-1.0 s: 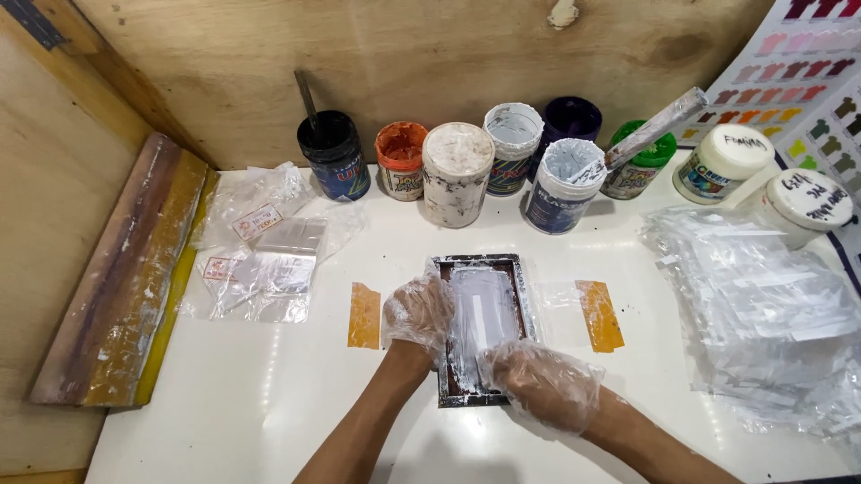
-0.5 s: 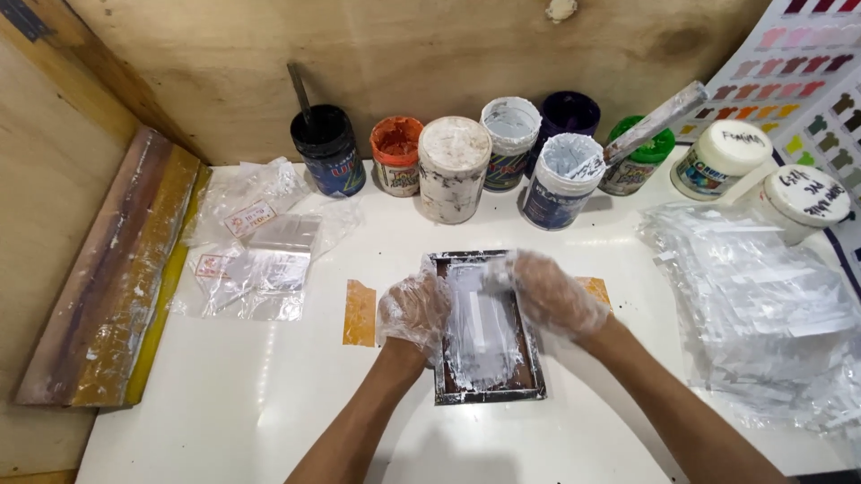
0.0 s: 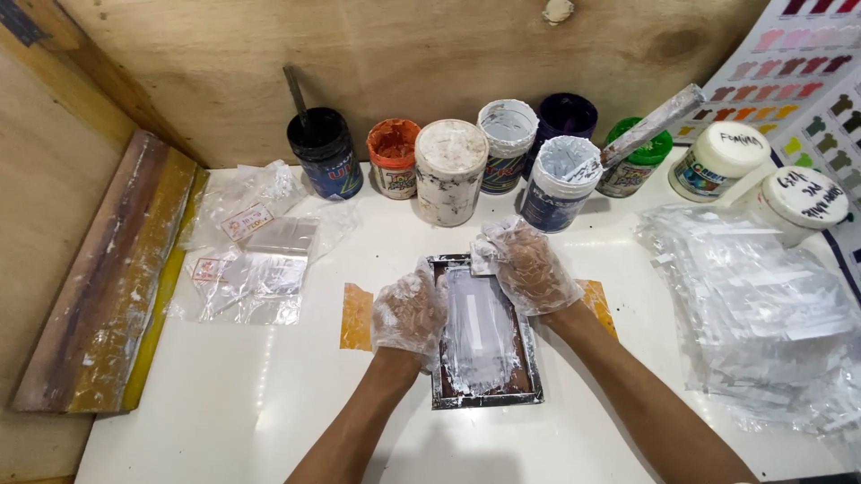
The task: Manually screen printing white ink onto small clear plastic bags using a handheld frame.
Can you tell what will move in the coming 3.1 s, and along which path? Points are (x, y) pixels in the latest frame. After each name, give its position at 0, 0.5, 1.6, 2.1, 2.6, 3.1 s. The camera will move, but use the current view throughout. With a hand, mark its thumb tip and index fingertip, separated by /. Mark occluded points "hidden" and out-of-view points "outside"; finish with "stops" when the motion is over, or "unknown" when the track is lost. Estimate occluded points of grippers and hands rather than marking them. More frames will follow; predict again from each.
small black screen printing frame: (482, 329) (481, 329) (481, 327) (536, 297) (570, 286) (546, 297)
small ink-stained squeegee: (482, 257) (485, 257) (485, 257) (536, 226) (574, 214) (551, 222)
left hand: (437, 284)/(425, 260) (428, 280)/(412, 253) (415, 317)/(395, 262) (414, 318)/(394, 260) (415, 309)/(396, 262) (409, 277)/(402, 260)
right hand: (481, 255)/(484, 239) (531, 242)/(512, 218) (501, 273)/(512, 265) (541, 246)/(549, 232) (595, 226)/(608, 217) (557, 236)/(567, 225)

